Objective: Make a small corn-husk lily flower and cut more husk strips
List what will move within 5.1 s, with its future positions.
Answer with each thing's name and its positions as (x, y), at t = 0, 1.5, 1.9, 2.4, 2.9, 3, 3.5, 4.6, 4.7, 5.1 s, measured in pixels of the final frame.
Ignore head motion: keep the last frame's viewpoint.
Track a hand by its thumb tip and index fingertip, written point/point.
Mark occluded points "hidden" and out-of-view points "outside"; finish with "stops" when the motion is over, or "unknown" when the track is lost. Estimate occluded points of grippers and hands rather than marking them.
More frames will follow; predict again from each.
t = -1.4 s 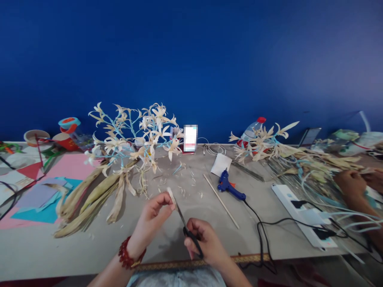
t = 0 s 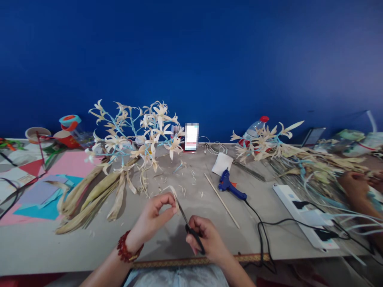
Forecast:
black-handled scissors: (188, 226) (196, 202) (198, 201) (190, 225) (188, 226) (188, 225) (190, 227) (190, 226) (192, 222) (195, 211)
small pale corn-husk piece: (173, 192) (181, 212) (178, 205) (175, 200) (174, 201) (174, 200) (176, 203) (178, 208) stops
right hand: (185, 236)/(193, 235) (183, 214)/(191, 204) (186, 212)/(190, 208) (190, 240)/(193, 232) (185, 240)/(192, 233) (185, 239)/(193, 233) (190, 241)/(195, 235) (187, 238)/(198, 234) (188, 231)/(199, 230) (198, 220)/(203, 214)

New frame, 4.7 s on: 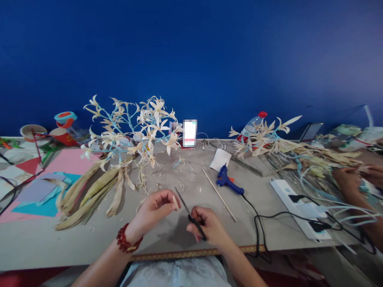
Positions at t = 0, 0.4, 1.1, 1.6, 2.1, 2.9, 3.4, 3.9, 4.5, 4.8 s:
black-handled scissors: (190, 216) (193, 206) (189, 211) stops
small pale corn-husk piece: (176, 203) (175, 201) (176, 206) (176, 188) (174, 191) (173, 190) (170, 190) (173, 190) stops
left hand: (179, 204)/(176, 209) (177, 204)/(174, 206) (177, 205)/(177, 209) (174, 189)/(175, 192) (170, 188)/(171, 191) (166, 186)/(168, 189) (165, 186)/(167, 189) (171, 191)/(174, 192) (170, 191)/(171, 194) (171, 192)/(173, 195)
right hand: (186, 225)/(197, 224) (196, 215)/(201, 208) (186, 203)/(179, 196) (178, 188)/(179, 189) (178, 190)/(179, 193) (179, 189)/(179, 193) (181, 188)/(182, 191) (176, 191)/(176, 193) (179, 189)/(177, 188) (178, 189)/(178, 193)

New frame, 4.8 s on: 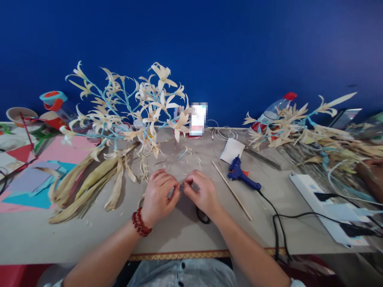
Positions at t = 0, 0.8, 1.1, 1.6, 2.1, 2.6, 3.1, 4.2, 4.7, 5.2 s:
small pale corn-husk piece: (181, 186) (181, 183) (179, 184) (179, 182) (177, 181) (182, 183) (180, 182) (182, 192) (187, 190) (184, 193)
left hand: (177, 186)/(179, 190) (174, 185)/(176, 189) (176, 185)/(177, 190) (173, 184)/(175, 188) (173, 184)/(175, 188) (174, 185)/(176, 189) (171, 184)/(179, 180) (182, 190)/(180, 192) (172, 182)/(178, 185) (183, 192)/(182, 193)
right hand: (185, 184)/(185, 188) (195, 177)/(195, 181) (184, 184)/(184, 183) (192, 179)/(190, 178) (195, 177)/(194, 180) (191, 179)/(192, 182) (184, 186)/(184, 183) (186, 191)/(184, 184) (197, 187)/(199, 180) (186, 194)/(188, 186)

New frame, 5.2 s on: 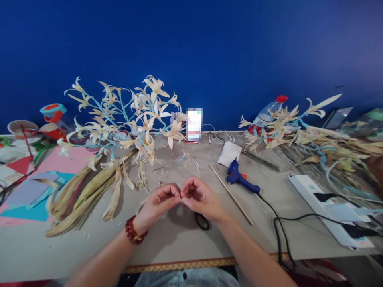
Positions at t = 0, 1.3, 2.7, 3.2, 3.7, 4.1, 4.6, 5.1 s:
long narrow corn-husk strip: hidden hidden (148, 209) (148, 209) (148, 209) (148, 209) (154, 207) (169, 199)
left hand: (180, 198)/(179, 200) (175, 176)/(176, 177) (170, 169)/(171, 167) (175, 158)/(174, 153) (173, 152)/(174, 151) (151, 191)/(151, 192) (156, 195)/(155, 198) (165, 190)/(165, 189)
right hand: (183, 201)/(184, 193) (212, 168)/(212, 173) (201, 174)/(202, 179) (201, 173)/(201, 179) (205, 172)/(205, 178) (201, 175)/(202, 180) (183, 191)/(185, 195) (173, 209)/(179, 209)

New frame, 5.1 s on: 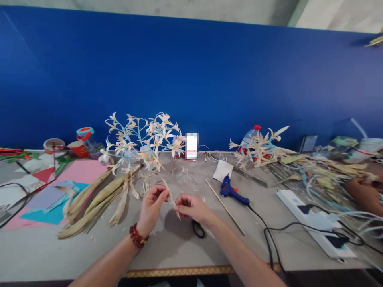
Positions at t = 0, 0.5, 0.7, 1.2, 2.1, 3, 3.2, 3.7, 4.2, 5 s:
black-handled scissors: (196, 226) (196, 226) (196, 226) (193, 217) (202, 220) (188, 223) (192, 221) (192, 225) stops
long narrow corn-husk strip: (171, 198) (162, 199) (163, 200) (166, 193) (161, 189) (165, 192) (165, 192) (167, 190) stops
left hand: (168, 191)/(168, 191) (174, 199)/(173, 202) (173, 200)/(172, 202) (172, 197)/(172, 199) (167, 192)/(166, 194) (170, 195)/(168, 198) (170, 196)/(170, 198) (171, 196)/(171, 200) (173, 198)/(172, 202) (174, 199)/(172, 203)
right hand: (174, 206)/(178, 209) (178, 208)/(176, 207) (179, 206)/(179, 206) (187, 210)/(189, 205) (198, 226)/(203, 226) (180, 227)/(191, 228) (184, 225)/(195, 227) (185, 230)/(196, 228) (184, 230)/(196, 229) (187, 230)/(199, 229)

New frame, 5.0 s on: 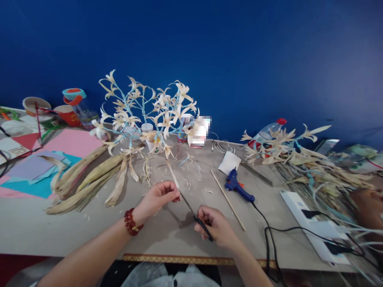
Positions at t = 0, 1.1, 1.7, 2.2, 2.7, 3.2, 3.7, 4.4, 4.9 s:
black-handled scissors: (195, 216) (194, 190) (189, 212) (188, 212) (190, 213) (191, 214) (191, 215) (194, 191) (193, 193)
long narrow corn-husk strip: (175, 179) (182, 198) (178, 189) (177, 188) (176, 188) (177, 189) (178, 191) (181, 195) (184, 205)
left hand: (181, 192)/(178, 195) (182, 194)/(180, 196) (177, 187)/(175, 190) (176, 187)/(175, 190) (177, 187)/(175, 190) (179, 190)/(176, 193) (179, 191)/(176, 194) (181, 192)/(179, 195) (184, 200)/(183, 204)
right hand: (192, 226)/(203, 224) (181, 200)/(191, 196) (186, 224)/(192, 220) (183, 224)/(192, 221) (184, 222)/(197, 221) (186, 224)/(196, 221) (188, 224)/(197, 222) (184, 205)/(192, 196) (184, 208)/(192, 197)

